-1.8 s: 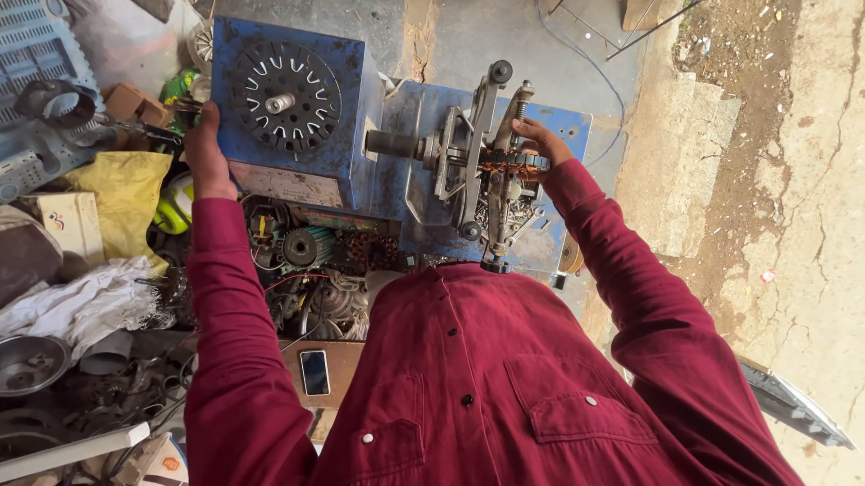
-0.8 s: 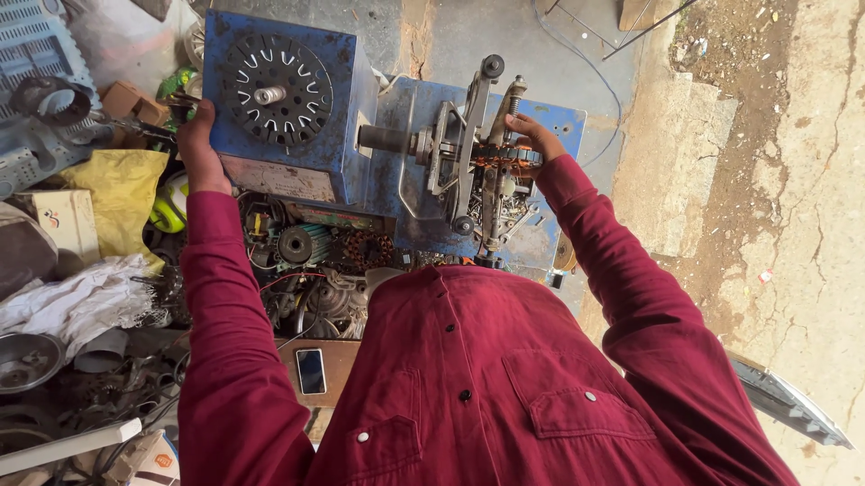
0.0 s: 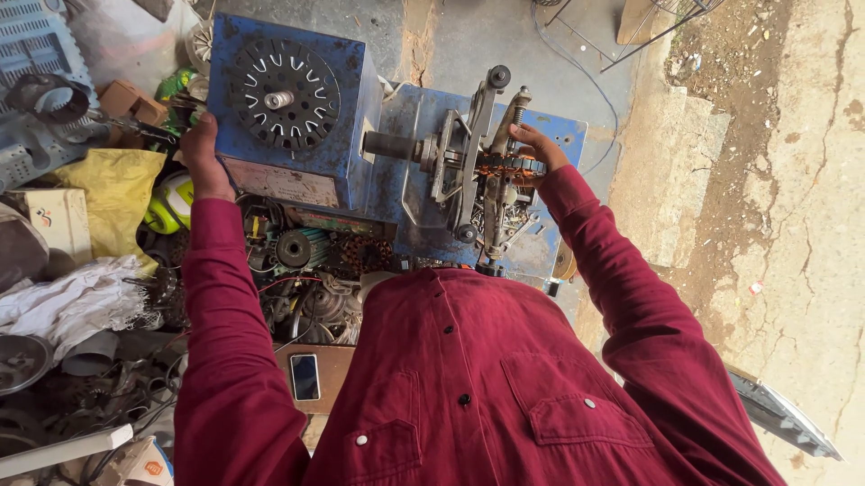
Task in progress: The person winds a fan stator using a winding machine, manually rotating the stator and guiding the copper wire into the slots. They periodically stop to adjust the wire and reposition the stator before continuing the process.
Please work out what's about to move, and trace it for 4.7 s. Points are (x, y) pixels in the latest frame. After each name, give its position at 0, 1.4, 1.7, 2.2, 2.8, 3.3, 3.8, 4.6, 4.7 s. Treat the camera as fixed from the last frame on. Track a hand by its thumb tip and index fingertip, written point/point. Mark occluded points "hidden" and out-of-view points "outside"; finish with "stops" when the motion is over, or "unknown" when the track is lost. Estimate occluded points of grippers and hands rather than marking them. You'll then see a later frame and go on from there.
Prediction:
left hand: (206, 120)/(218, 126) (204, 117)/(210, 141) (206, 116)/(213, 141) (203, 115)/(207, 141) (204, 116)/(201, 146) (203, 125)/(201, 122) unknown

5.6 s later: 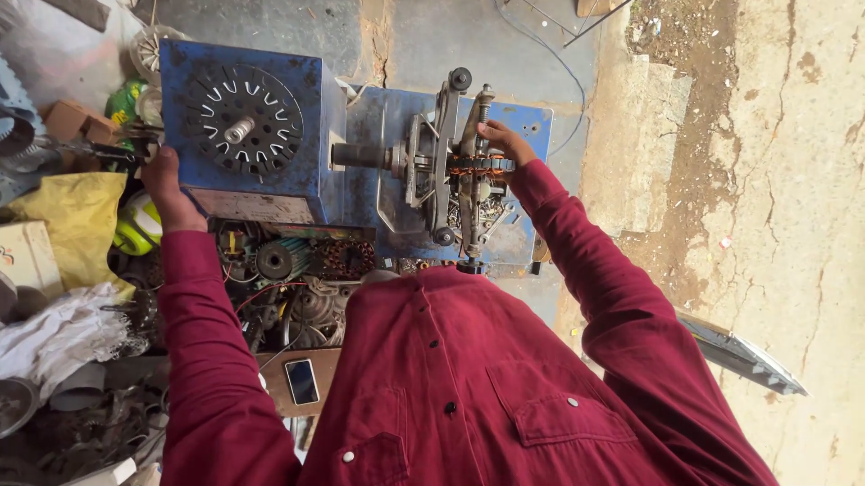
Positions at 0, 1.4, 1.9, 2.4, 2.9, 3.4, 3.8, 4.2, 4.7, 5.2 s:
left hand: (166, 155)/(176, 143) (166, 164)/(175, 179) (164, 162)/(171, 185) (162, 161)/(170, 184) (163, 161)/(173, 183) (163, 160)/(176, 174) (164, 154)/(173, 173) (166, 154)/(172, 180) (163, 158)/(179, 157) (161, 153)/(170, 155)

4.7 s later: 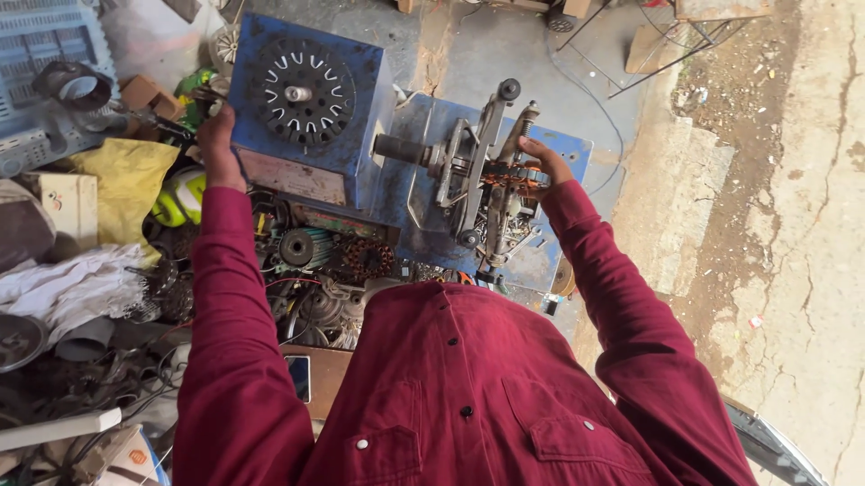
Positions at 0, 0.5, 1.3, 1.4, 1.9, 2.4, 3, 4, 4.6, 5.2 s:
fan stator with copper windings: (514, 178) (514, 176) (511, 180) (512, 182) (511, 181) (525, 176) (536, 184) (546, 178) (546, 178) (531, 183)
left hand: (225, 111)/(238, 116) (223, 110)/(229, 116) (223, 113)/(231, 119) (222, 115)/(232, 112) (231, 111)/(239, 110) (335, 159)/(325, 151) (502, 194)/(510, 160) (535, 143)/(541, 141) (541, 141)/(542, 140) (538, 113)/(532, 117)
right hand: (526, 141)/(523, 137) (526, 139)/(523, 136) (521, 140)/(524, 138) (519, 141)/(523, 139) (520, 142)/(522, 141) (504, 191)/(545, 167) (551, 181)/(563, 169) (497, 208)/(502, 193) (422, 255)/(421, 247) (565, 178)/(559, 185)

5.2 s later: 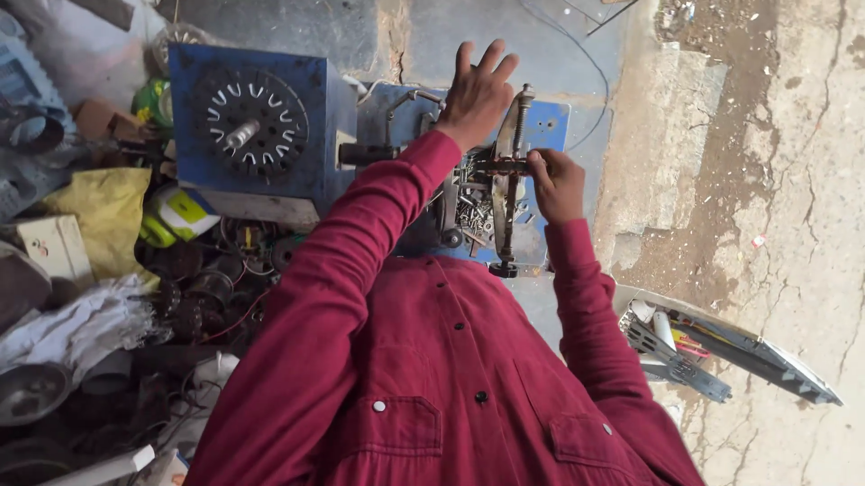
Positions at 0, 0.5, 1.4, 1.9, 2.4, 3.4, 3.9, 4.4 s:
fan stator with copper windings: (507, 167) (506, 156) (490, 160) (503, 163) (498, 166) stops
left hand: (502, 95)/(496, 99) (494, 89)/(492, 94) (500, 78)/(507, 61) (303, 235)/(286, 212) (153, 147)/(166, 137) (350, 234)/(365, 233) (361, 226)/(363, 220) (371, 228)/(369, 228)
right hand: (542, 157)/(537, 163) (506, 166)/(533, 148) (501, 162)/(491, 154) (544, 103)/(516, 121) (524, 107)/(504, 125) (507, 108)/(495, 117) (502, 115)/(495, 119) (503, 116)/(503, 119)

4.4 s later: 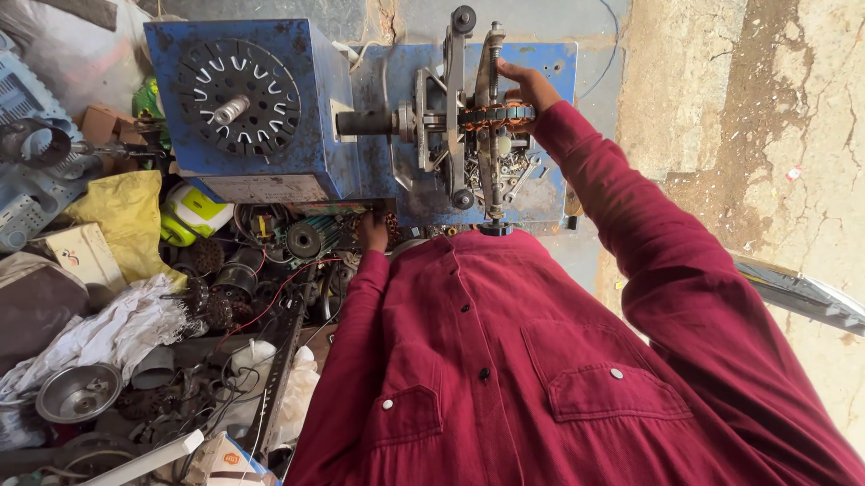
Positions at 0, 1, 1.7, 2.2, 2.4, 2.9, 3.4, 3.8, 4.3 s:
left hand: (381, 206)/(379, 206) (175, 145)/(179, 132) (161, 143)/(161, 134) (163, 150)/(167, 142) (163, 147)/(171, 142) stops

